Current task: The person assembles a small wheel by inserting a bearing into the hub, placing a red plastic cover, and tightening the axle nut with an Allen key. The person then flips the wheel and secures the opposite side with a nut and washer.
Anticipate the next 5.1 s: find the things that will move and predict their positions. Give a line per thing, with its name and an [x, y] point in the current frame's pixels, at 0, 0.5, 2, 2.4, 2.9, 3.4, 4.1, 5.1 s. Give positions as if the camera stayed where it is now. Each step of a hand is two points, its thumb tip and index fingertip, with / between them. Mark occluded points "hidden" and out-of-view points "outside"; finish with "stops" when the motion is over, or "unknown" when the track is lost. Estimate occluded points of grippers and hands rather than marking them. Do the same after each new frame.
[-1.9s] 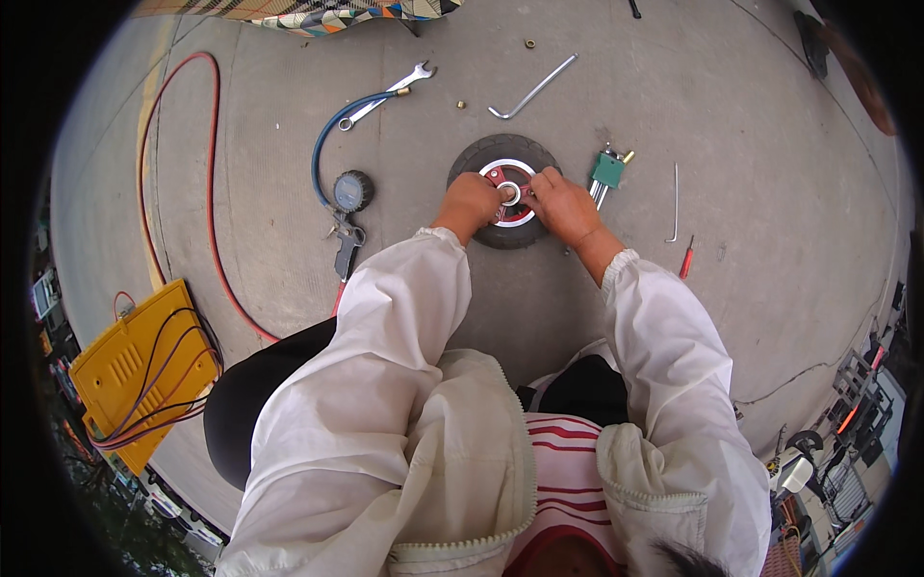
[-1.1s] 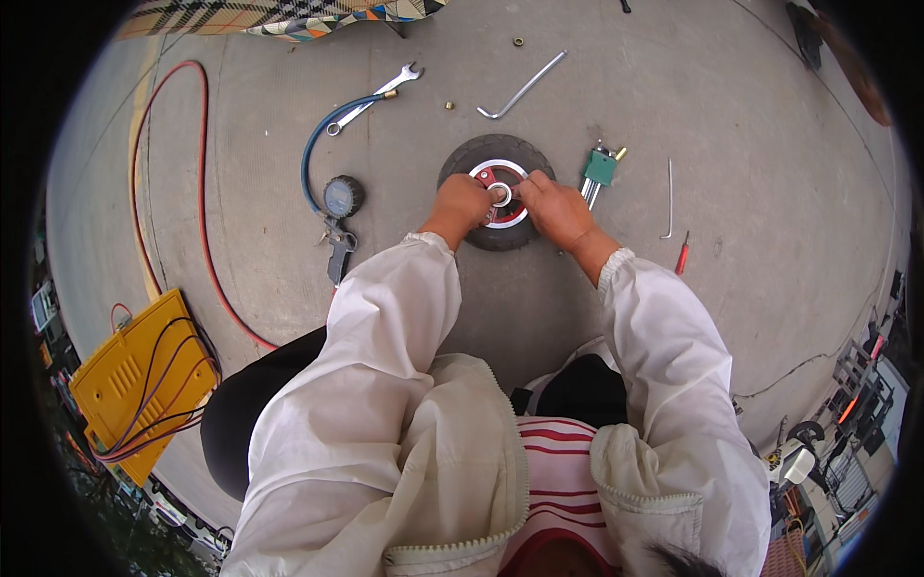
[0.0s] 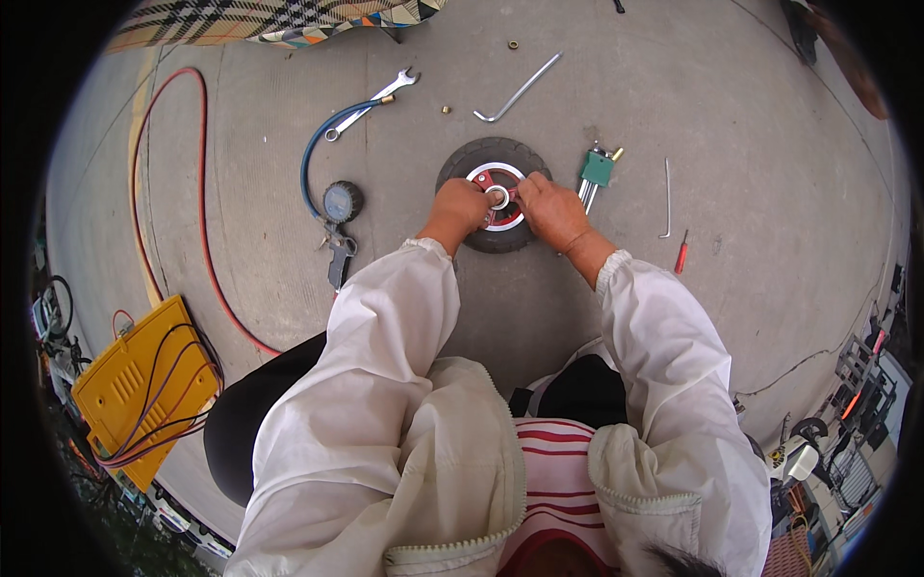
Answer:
right hand: [524, 200]/[528, 194] [520, 199]/[528, 194] [522, 199]/[522, 193] [524, 200]/[523, 193] [522, 197]/[522, 189] [523, 199]/[522, 190] [520, 200]/[520, 189] [641, 186]/[631, 152]

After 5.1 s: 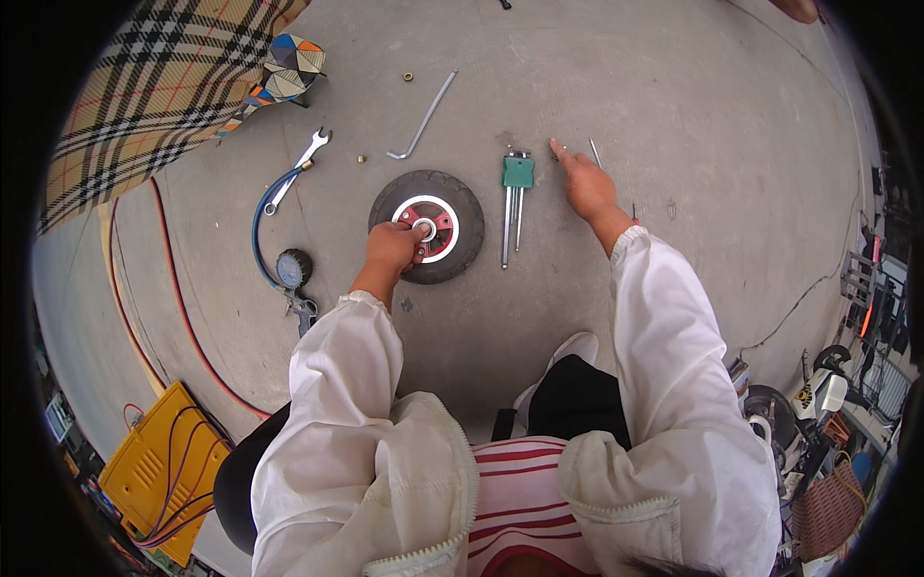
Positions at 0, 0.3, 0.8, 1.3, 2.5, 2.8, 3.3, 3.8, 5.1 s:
small wheel with grey tire: [426, 226] [424, 225] [426, 224] [425, 226] [423, 225] [422, 225] [417, 230] [414, 227] [454, 208]
thin silver Allen key: [601, 167] [601, 167] [601, 167] [601, 167] [601, 167] [601, 167] [601, 167] [601, 178] [543, 197]
small silver screw: hidden hidden hidden [542, 230] hidden hidden hidden [560, 270] [560, 270]
left hand: [426, 224]/[423, 240] [428, 223]/[426, 235] [422, 235]/[422, 238] [399, 220]/[396, 214] [387, 229]/[395, 216] [386, 227]/[395, 214] [384, 214]/[371, 183] [388, 226]/[376, 237] [450, 204]/[425, 194]
right hand: [573, 174]/[554, 143] [468, 204]/[464, 200] [407, 216]/[414, 211] [545, 243]/[543, 232] [477, 256]/[467, 246] [477, 256]/[467, 246] [526, 220]/[530, 200] [607, 208]/[615, 201] [569, 207]/[556, 196]

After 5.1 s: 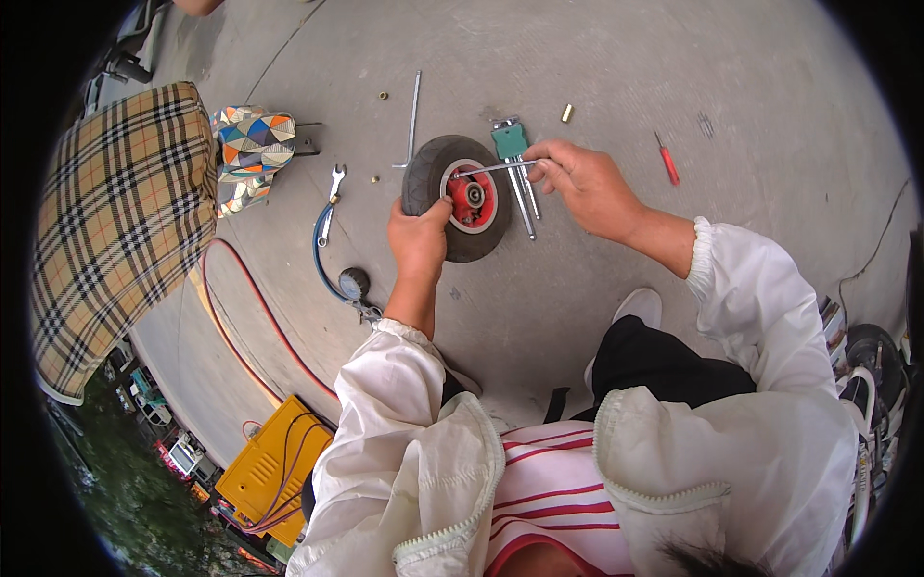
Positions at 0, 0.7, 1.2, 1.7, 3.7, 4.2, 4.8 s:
thin silver Allen key: [513, 164] [541, 191] [538, 207] [539, 217] [636, 189] [612, 217] [523, 236]
left hand: [446, 197]/[428, 194] [470, 205]/[441, 194] [468, 218]/[441, 204] [469, 221]/[442, 205] [427, 214]/[417, 202] [430, 214]/[416, 204] [448, 214]/[430, 206]
right hand: [544, 165]/[531, 157] [548, 197]/[553, 209] [543, 223]/[553, 224] [520, 227]/[539, 232] [637, 188]/[642, 189] [604, 216]/[603, 222] [506, 232]/[524, 248]

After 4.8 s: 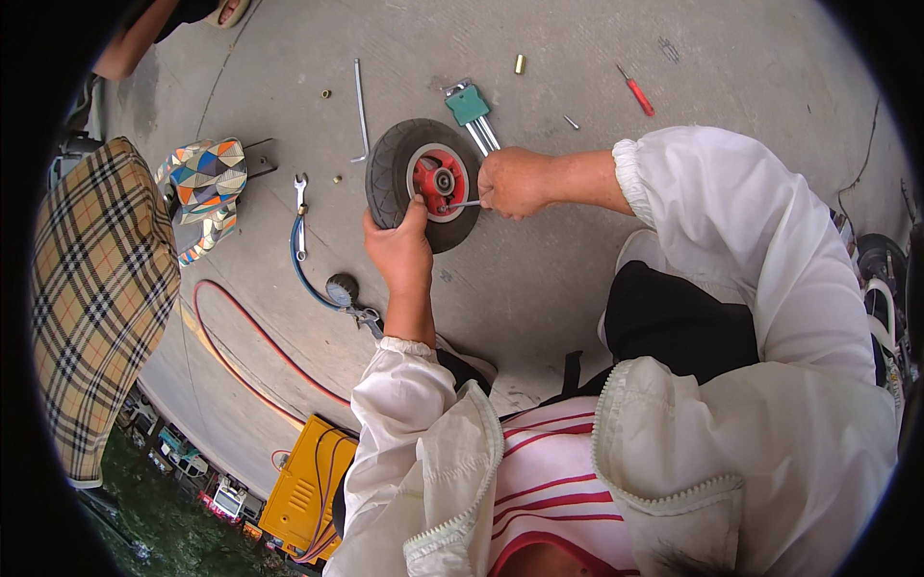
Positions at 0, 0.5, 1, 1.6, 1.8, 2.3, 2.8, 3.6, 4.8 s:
small wheel with grey tire: [424, 185] [425, 184] [430, 183] [437, 181] [435, 182] [437, 181] [438, 181] [437, 183] [404, 164]
thin silver Allen key: [501, 201] [499, 199] [508, 211] [515, 212] [513, 213] [517, 213] [518, 207] [559, 228] [559, 228]
left hand: [416, 195]/[397, 192] [417, 193]/[399, 192] [430, 198]/[405, 195] [438, 196]/[407, 191] [437, 198]/[405, 193] [438, 197]/[407, 192] [439, 197]/[407, 192] [441, 196]/[407, 193] [424, 201]/[390, 179]
right hand: [483, 200]/[505, 213] [485, 201]/[502, 209] [485, 215]/[499, 223] [491, 223]/[506, 219] [489, 223]/[505, 222] [486, 223]/[505, 222] [489, 221]/[507, 217] [483, 207]/[499, 211] [469, 155]/[476, 183]

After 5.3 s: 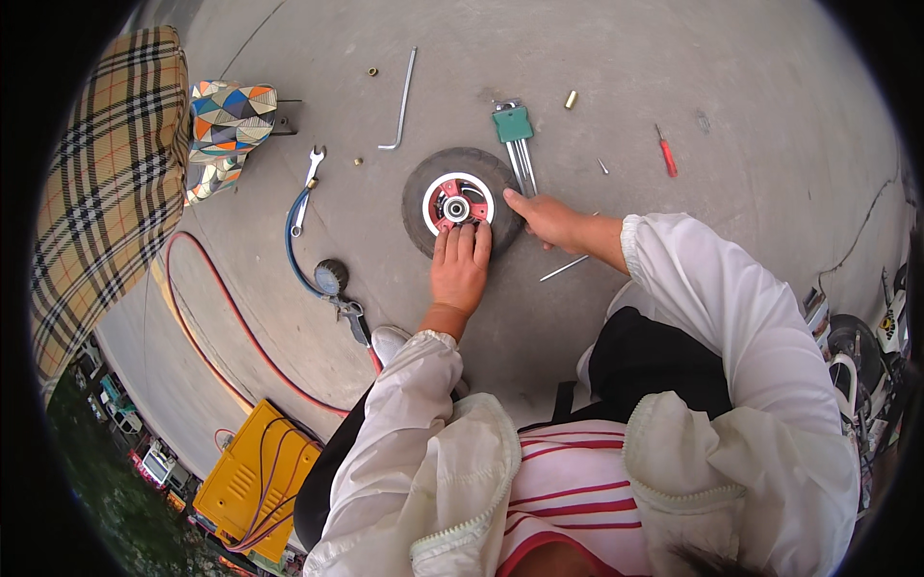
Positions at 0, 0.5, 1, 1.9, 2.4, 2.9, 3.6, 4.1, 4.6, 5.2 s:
red and silver rim half: [458, 206] [458, 207] [443, 201] [415, 213] [432, 207] [447, 203] [447, 202] [427, 201] [410, 195] [364, 234]
brass spacer sleeve: [570, 98] [570, 98] [570, 98] [570, 98] [484, 183] [464, 199] [466, 200] [447, 200] [403, 193] [368, 238]
small silver screw: [556, 171] [584, 151] hidden hidden [632, 132] stops
left hand: [484, 250]/[484, 223] [462, 225]/[457, 192] [452, 216]/[442, 183] [405, 218]/[419, 193] [416, 213]/[438, 185] [448, 210]/[444, 188] [448, 215]/[442, 184] [423, 205]/[429, 181] [395, 216]/[422, 165] [328, 274]/[355, 216]
right hand: [505, 191]/[520, 228] [582, 158]/[578, 150] [637, 129]/[636, 117] [585, 113]/[563, 89] [491, 186]/[483, 172] [469, 203]/[472, 187] [470, 206]/[471, 195] [457, 206]/[459, 191] [425, 208]/[417, 173] outside

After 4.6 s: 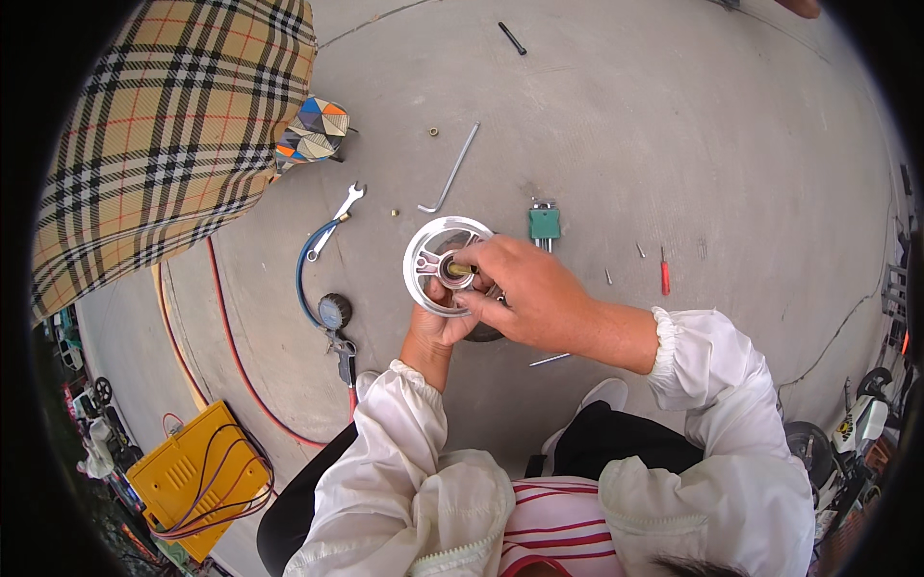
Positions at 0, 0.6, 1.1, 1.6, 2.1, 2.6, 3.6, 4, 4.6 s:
red and silver rim half: [452, 267] [399, 288] [447, 272] [575, 285] [564, 282] [545, 284] [561, 285] [570, 287] [594, 294]
brass spacer sleeve: [459, 268] [406, 300] [459, 276] [592, 286] hidden hidden hidden hidden hidden
black axle bolt: [513, 38] [516, 35] [545, 174] [632, 300] [599, 278] [575, 277] [603, 287] [608, 260] [666, 276]
left hand: [437, 283]/[467, 241] [355, 314]/[394, 269] [426, 295]/[451, 247] [573, 296]/[592, 261] [566, 307]/[554, 281] [545, 297]/[540, 257] [558, 300]/[555, 265] [560, 293]/[567, 259] [581, 291]/[549, 231]
right hand: [473, 287]/[473, 253] [518, 67]/[515, 45] [568, 194]/[551, 185] [602, 303]/[612, 277] [577, 291]/[575, 291] [558, 292]/[551, 289] [571, 302]/[573, 294] [574, 294]/[571, 285] [590, 308]/[592, 275]

